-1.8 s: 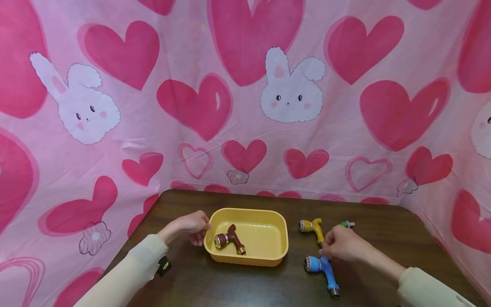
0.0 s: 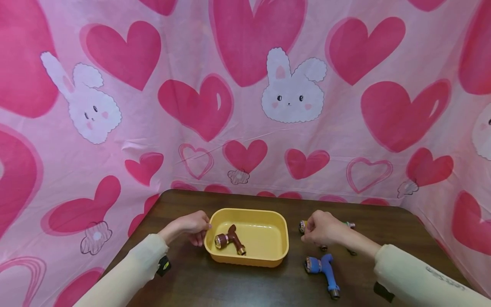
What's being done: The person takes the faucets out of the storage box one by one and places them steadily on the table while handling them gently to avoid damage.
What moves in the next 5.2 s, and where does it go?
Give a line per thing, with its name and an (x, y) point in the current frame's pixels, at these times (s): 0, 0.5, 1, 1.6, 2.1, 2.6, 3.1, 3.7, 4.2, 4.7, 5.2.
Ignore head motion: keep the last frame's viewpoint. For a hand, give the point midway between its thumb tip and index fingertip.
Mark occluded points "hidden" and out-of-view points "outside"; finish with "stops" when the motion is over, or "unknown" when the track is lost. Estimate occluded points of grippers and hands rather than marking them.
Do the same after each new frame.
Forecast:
right hand: (307, 244) (301, 241) (295, 236) (286, 234) (278, 232) (271, 231) (265, 231) (261, 231) (259, 229) (252, 234) (246, 240)

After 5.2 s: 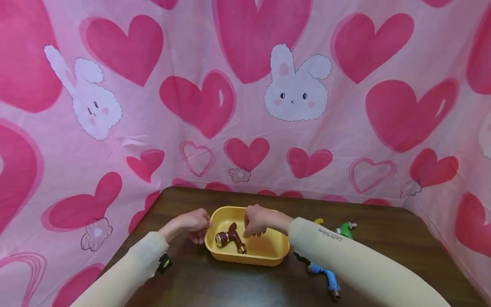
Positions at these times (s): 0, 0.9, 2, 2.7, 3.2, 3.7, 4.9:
brown faucet: (232, 236) (232, 236) (231, 236) (232, 236) (236, 238) (242, 238) (243, 238)
right hand: (246, 239) (240, 241) (237, 244) (239, 245) (244, 245) (251, 247) (250, 247)

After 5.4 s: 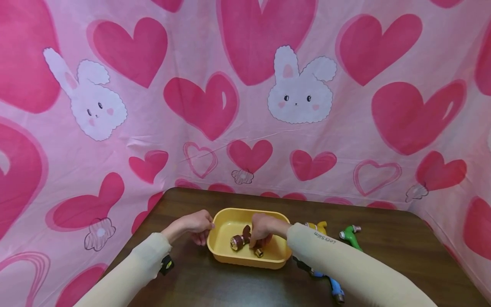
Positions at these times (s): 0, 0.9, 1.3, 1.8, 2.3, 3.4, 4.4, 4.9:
brown faucet: (246, 240) (248, 236) (249, 234) (251, 234) (252, 234) (257, 232) (263, 231) (267, 232)
right hand: (253, 248) (255, 246) (255, 243) (258, 243) (259, 244) (265, 244) (271, 243) (276, 243)

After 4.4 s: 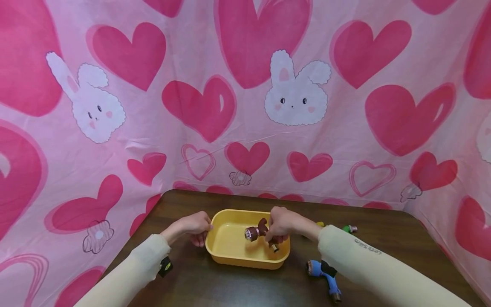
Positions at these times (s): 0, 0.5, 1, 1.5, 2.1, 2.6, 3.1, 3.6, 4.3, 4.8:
brown faucet: (261, 231) (265, 232) (267, 233) (272, 234) (276, 236) (279, 237) (283, 238) (287, 239) (292, 243) (295, 246)
right hand: (269, 243) (274, 243) (277, 244) (282, 246) (286, 249) (288, 251) (292, 254) (296, 256) (301, 259) (305, 263)

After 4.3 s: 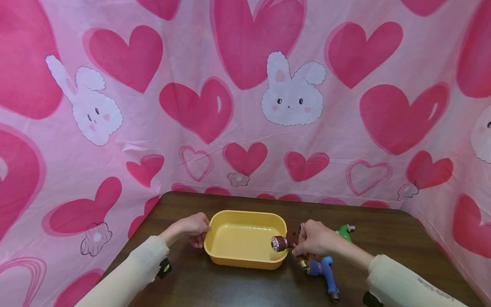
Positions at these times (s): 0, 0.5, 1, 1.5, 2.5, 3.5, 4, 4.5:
brown faucet: (290, 243) (293, 245) (297, 247) (300, 250) (308, 253) (320, 259) (327, 260) (333, 262)
right hand: (299, 259) (303, 262) (307, 265) (310, 268) (319, 272) (334, 278) (341, 279) (348, 282)

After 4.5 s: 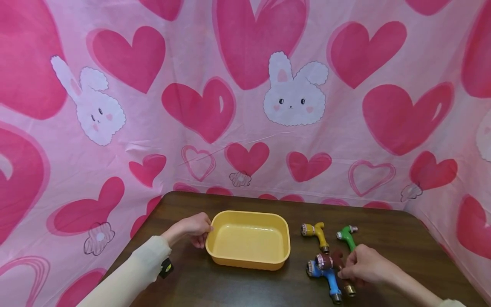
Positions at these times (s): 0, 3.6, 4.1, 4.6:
brown faucet: (336, 263) hidden (370, 280) hidden

